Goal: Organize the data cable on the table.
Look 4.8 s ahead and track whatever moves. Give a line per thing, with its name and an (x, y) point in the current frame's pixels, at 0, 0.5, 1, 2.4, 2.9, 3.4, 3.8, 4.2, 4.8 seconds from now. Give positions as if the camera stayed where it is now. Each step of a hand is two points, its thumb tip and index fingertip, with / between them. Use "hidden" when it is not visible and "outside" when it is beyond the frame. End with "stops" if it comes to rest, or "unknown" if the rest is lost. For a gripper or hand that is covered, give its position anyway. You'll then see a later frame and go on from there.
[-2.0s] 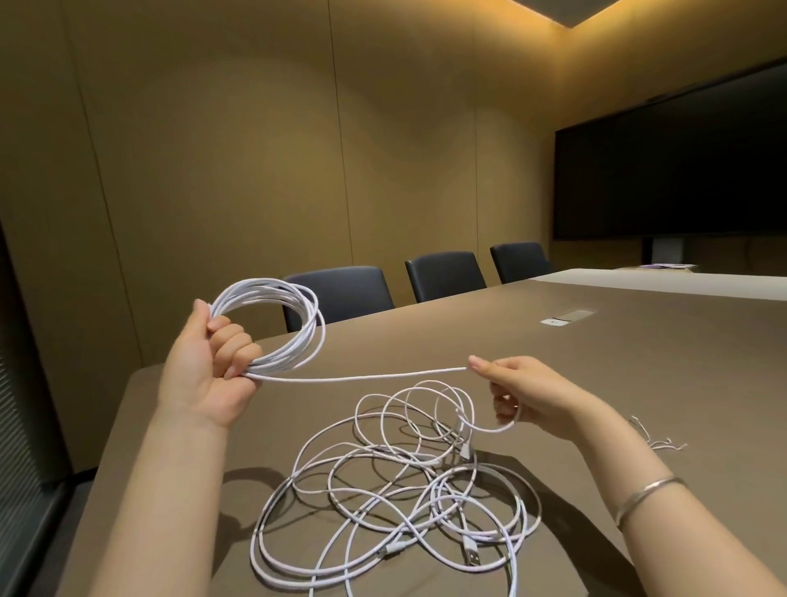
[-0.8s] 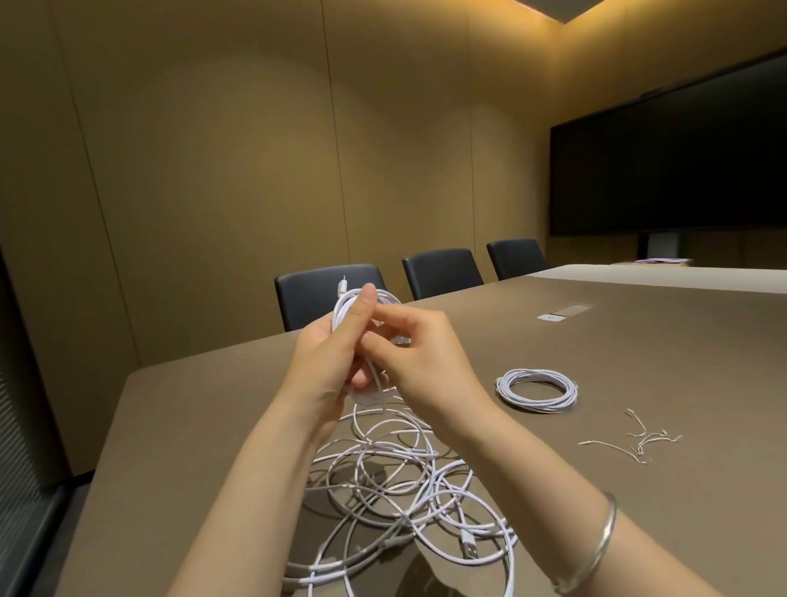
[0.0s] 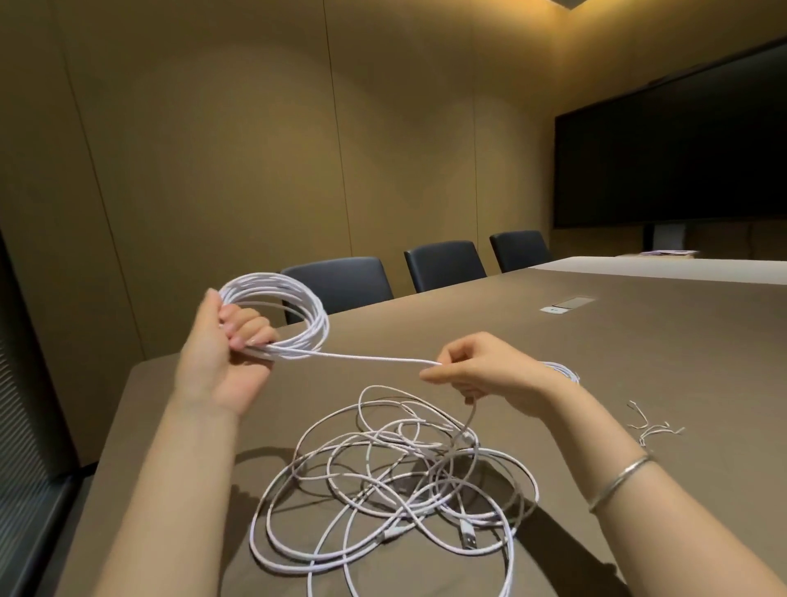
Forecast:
white USB cable, coiled: (273, 316) (262, 321) (348, 337) (319, 328) (335, 350) (371, 335) (381, 324) (353, 312) (289, 306)
left hand: (221, 284)/(224, 317) (208, 292)/(209, 320) (329, 281)/(320, 323) (268, 290)/(255, 325) (303, 289)/(284, 329) (360, 284)/(359, 323) (375, 268)/(372, 324) (305, 267)/(312, 316) (220, 276)/(228, 319)
right hand: (415, 375)/(442, 388) (496, 324)/(502, 330) (429, 287)/(422, 274) (417, 374)/(444, 398) (473, 321)/(465, 316) (394, 323)/(396, 275) (362, 319)/(393, 255) (347, 345)/(372, 316) (405, 377)/(422, 408)

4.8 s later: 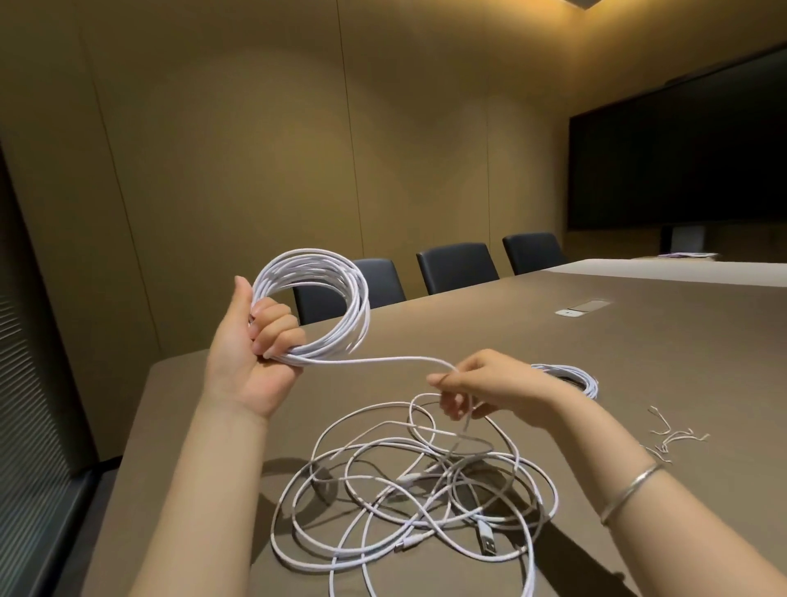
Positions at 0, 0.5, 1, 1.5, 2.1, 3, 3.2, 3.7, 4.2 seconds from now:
white USB cable, coiled: (310, 306) (345, 337) (413, 354) (434, 371) (474, 447) (582, 500) (583, 503) (567, 496) (568, 498)
white twist tie: hidden hidden hidden hidden hidden (652, 441) (646, 444) (625, 411) (592, 455)
left hand: (243, 277)/(252, 319) (312, 276)/(302, 326) (388, 280)/(392, 335) (408, 305)/(383, 350) (483, 415)/(463, 413) (558, 434)/(566, 471) (560, 434)/(565, 474) (544, 430)/(549, 470) (540, 423)/(544, 461)
right hand: (424, 378)/(440, 410) (485, 327)/(466, 322) (411, 308)/(409, 291) (414, 303)/(440, 282) (465, 362)/(444, 375) (649, 436)/(638, 428) (648, 435)/(636, 430) (616, 409)/(594, 411) (559, 446)/(542, 436)

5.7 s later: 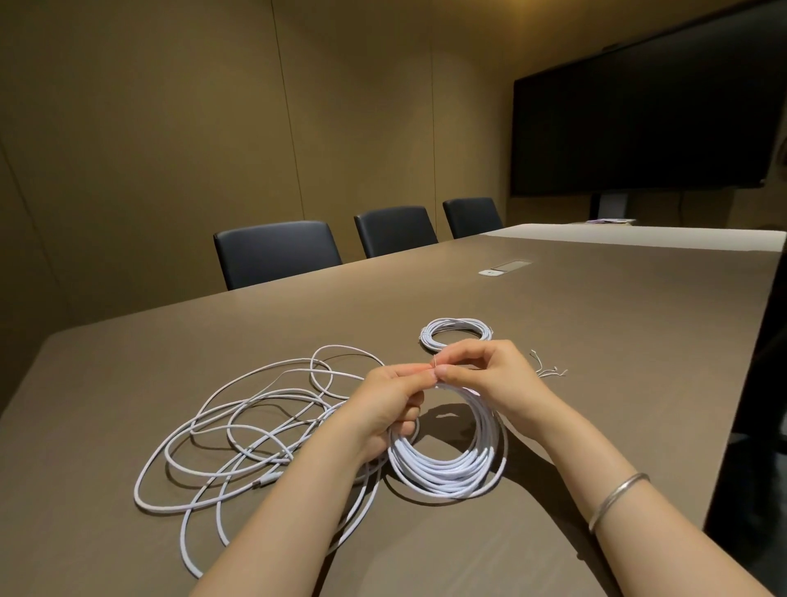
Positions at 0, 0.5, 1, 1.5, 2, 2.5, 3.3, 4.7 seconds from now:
white USB cable, coiled: (445, 441) (433, 445) (433, 450) (436, 472) (431, 469) (429, 413) (443, 390) (445, 363)
white twist tie: (435, 370) (438, 373) (440, 365) (453, 382) (446, 380) (462, 357) (445, 321) hidden
left hand: (432, 378)/(444, 373) (448, 386)/(451, 392) (448, 388)/(457, 395) (458, 411)/(446, 406) (453, 404)/(459, 404) (466, 365)/(465, 362) (441, 331)/(442, 339) (416, 324)/(425, 354)
right hand: (438, 375)/(435, 366) (441, 375)/(439, 371) (448, 356)/(441, 354) (451, 390)/(437, 383) (447, 386)/(443, 392) (463, 354)/(471, 369) (456, 323)/(434, 321) (467, 318)/(440, 334)

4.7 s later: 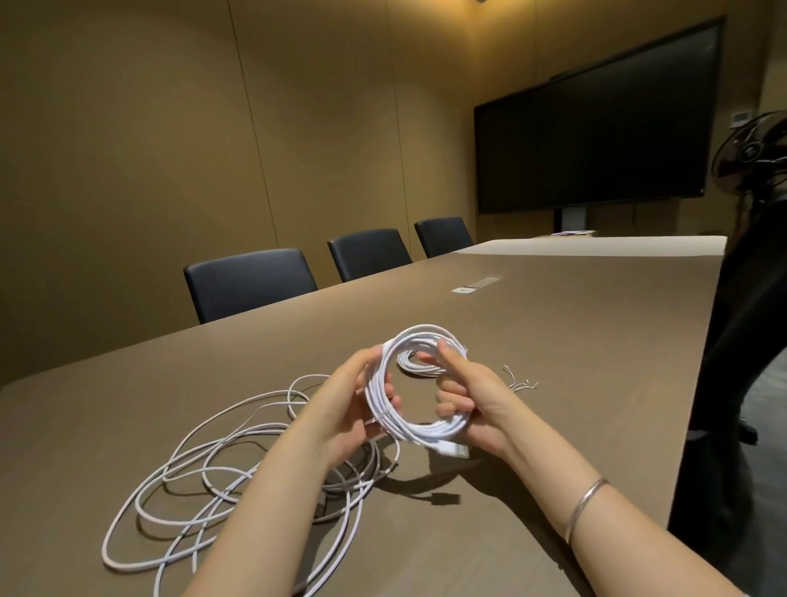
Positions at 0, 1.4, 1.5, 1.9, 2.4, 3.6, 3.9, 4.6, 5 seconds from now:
white USB cable, coiled: (418, 386) (418, 456) (417, 455) (415, 455) (410, 449) (418, 470) (418, 491) (419, 494) (401, 494)
white twist tie: hidden (411, 500) (410, 501) (410, 499) (411, 493) (399, 514) (382, 530) (379, 535) (354, 540)
white twist tie: (524, 386) (499, 382) (496, 386) (494, 390) (430, 382) (404, 408) (410, 420) (419, 415) (412, 410)
left hand: (387, 350)/(398, 379) (401, 391)/(406, 429) (401, 391)/(406, 429) (399, 391)/(404, 430) (381, 381)/(395, 426) (403, 406)/(414, 423) (411, 421)/(410, 439) (427, 429)/(427, 442) (413, 425)/(404, 439)
right hand: (436, 342)/(412, 358) (518, 393)/(512, 395) (516, 395)/(514, 393) (521, 403)/(514, 398) (438, 387)/(437, 391) (411, 411)/(409, 411) (407, 418)/(406, 419) (418, 401)/(415, 405) (423, 404)/(420, 390)

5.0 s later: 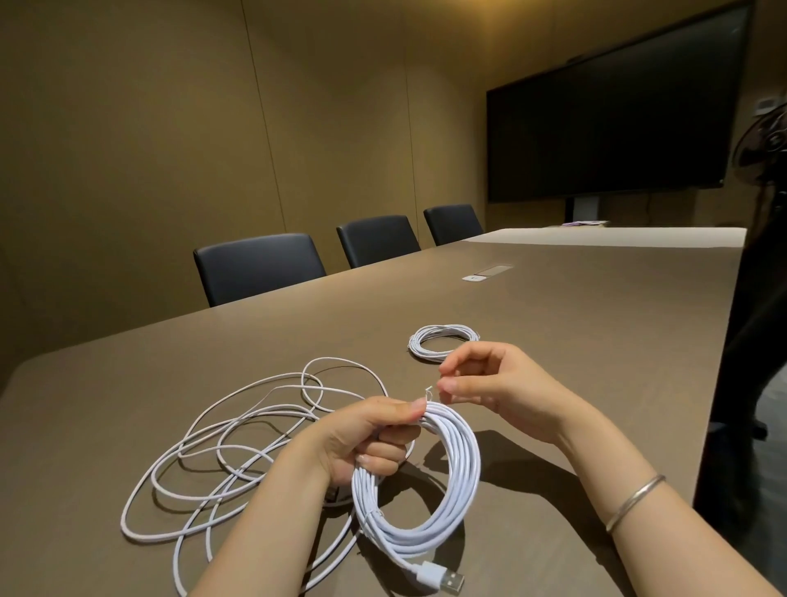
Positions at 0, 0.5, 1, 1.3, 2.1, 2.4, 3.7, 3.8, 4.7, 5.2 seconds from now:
white USB cable, coiled: (418, 478) (420, 501) (427, 485) (424, 479) (414, 478) (419, 485) (429, 444) (428, 441) (422, 447) (391, 372)
white twist tie: (371, 521) (369, 532) (382, 520) (384, 515) (371, 518) (372, 520) (402, 487) (403, 484) (397, 485) (405, 410)
white twist tie: (429, 394) (436, 424) (440, 409) (439, 404) (425, 396) (431, 404) (431, 385) (427, 380) (408, 390) hidden
left hand: (431, 409)/(421, 422) (443, 428)/(445, 452) (441, 427)/(452, 432) (435, 417)/(445, 429) (429, 419)/(430, 426) (437, 424)/(443, 432) (436, 391)/(435, 399) (433, 398)/(430, 404) (407, 383)/(408, 395) (343, 336)/(365, 350)
right hand: (441, 389)/(437, 374) (438, 418)/(433, 424) (439, 403)/(434, 416) (443, 398)/(439, 405) (425, 399)/(416, 400) (429, 399)/(424, 409) (441, 386)/(422, 383) (434, 391)/(424, 377) (422, 396)/(413, 393) (432, 360)/(448, 413)

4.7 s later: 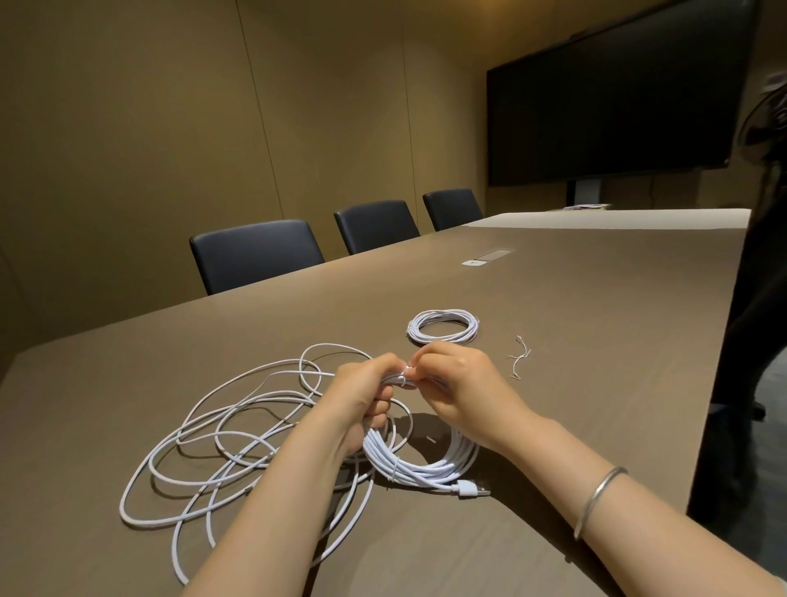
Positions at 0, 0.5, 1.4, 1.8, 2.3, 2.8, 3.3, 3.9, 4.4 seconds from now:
white USB cable, coiled: (421, 431) (389, 356) (451, 316) (443, 314) stops
white USB cable, loose and tangled: (248, 453) (248, 453) (248, 453) (248, 453) (248, 453) (285, 456) (300, 442) (309, 438) (295, 445)
white twist tie: (396, 468) (404, 394) hidden hidden hidden hidden hidden hidden hidden
left hand: (405, 367)/(406, 379) (340, 320)/(362, 334) (421, 321)/(415, 326) (422, 317)/(419, 317) (419, 325)/(412, 327) (356, 395)/(370, 395) (252, 483)/(256, 461) (263, 470)/(255, 477) (342, 510)/(295, 499)
right hand: (421, 380)/(411, 377) (430, 343)/(446, 396) (467, 320)/(467, 310) (462, 317)/(463, 304) (472, 316)/(467, 303) (378, 384)/(373, 363) (367, 420)/(341, 422) (364, 395)/(367, 401) (349, 441)/(331, 447)

